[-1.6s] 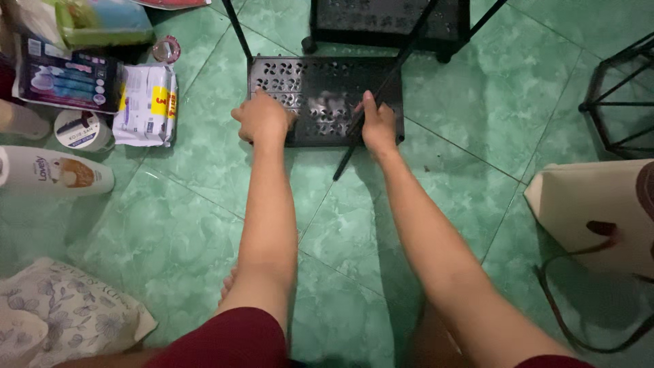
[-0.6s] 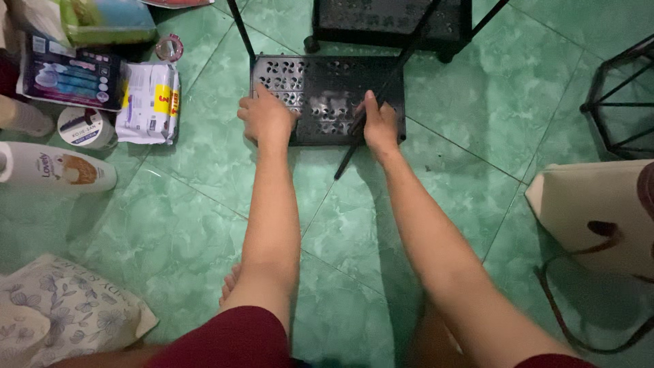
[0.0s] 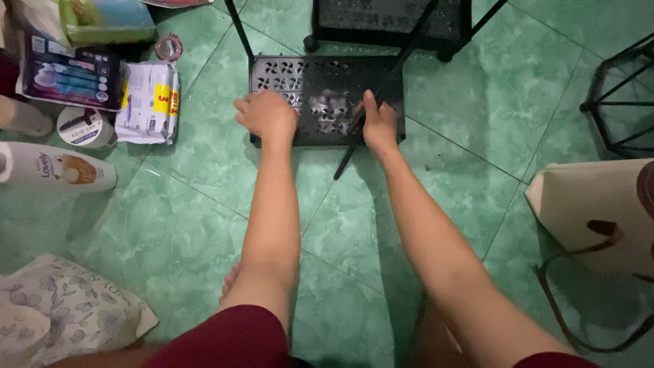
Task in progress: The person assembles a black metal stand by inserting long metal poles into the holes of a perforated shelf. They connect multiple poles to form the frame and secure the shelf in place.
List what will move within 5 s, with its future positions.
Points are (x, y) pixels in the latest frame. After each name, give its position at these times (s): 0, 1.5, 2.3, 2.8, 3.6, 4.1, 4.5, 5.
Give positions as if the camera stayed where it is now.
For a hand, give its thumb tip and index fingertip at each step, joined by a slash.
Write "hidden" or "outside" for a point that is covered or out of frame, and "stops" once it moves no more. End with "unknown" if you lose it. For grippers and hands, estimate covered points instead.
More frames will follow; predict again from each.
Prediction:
left hand: (283, 107)/(267, 96) (295, 114)/(253, 87) (299, 121)/(262, 95) (299, 124)/(262, 94) (297, 124)/(260, 91) (279, 110)/(265, 99) (274, 109)/(264, 99) (355, 122)/(346, 99)

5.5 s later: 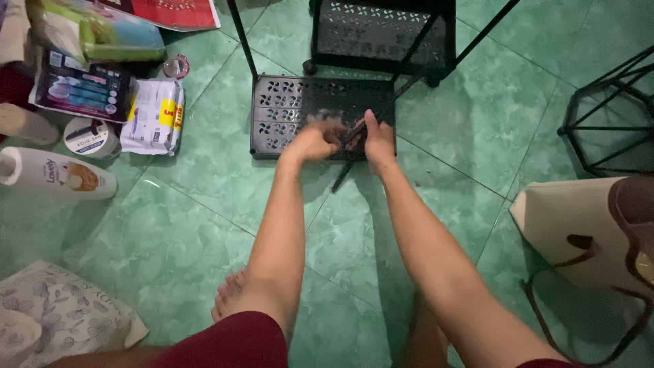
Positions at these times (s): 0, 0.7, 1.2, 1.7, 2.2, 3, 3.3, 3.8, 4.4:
black metal pole: (357, 154) (430, 104) (451, 110) (445, 116) (437, 116) (432, 124) (428, 128) stops
black metal pole: (380, 109) (349, 71) (369, 83) (366, 81) (364, 79) stops
left hand: (337, 148)/(346, 130) (350, 121)/(360, 119) (355, 129)/(362, 123) stops
right hand: (370, 111)/(363, 130) (463, 80)/(412, 109) (495, 98)/(447, 110) (492, 103)/(442, 124) (488, 103)/(431, 108) (481, 91)/(440, 109) (469, 91)/(437, 114) (454, 89)/(437, 122) (465, 90)/(447, 119)

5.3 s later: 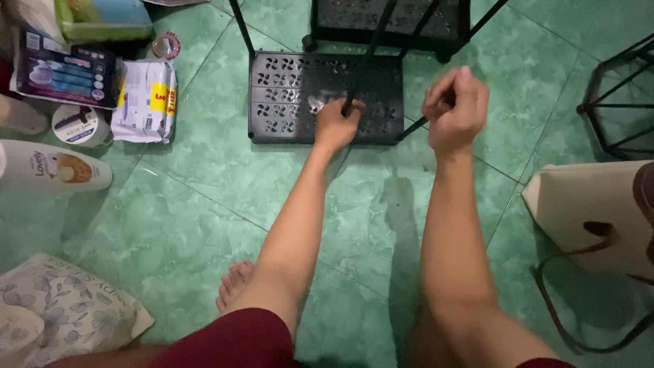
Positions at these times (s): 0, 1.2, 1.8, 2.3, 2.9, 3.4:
right hand: (471, 70)/(439, 102) (465, 68)/(445, 92) (465, 75)/(446, 89) (469, 74)/(453, 76) (475, 90)/(451, 113) (468, 97)/(459, 122)

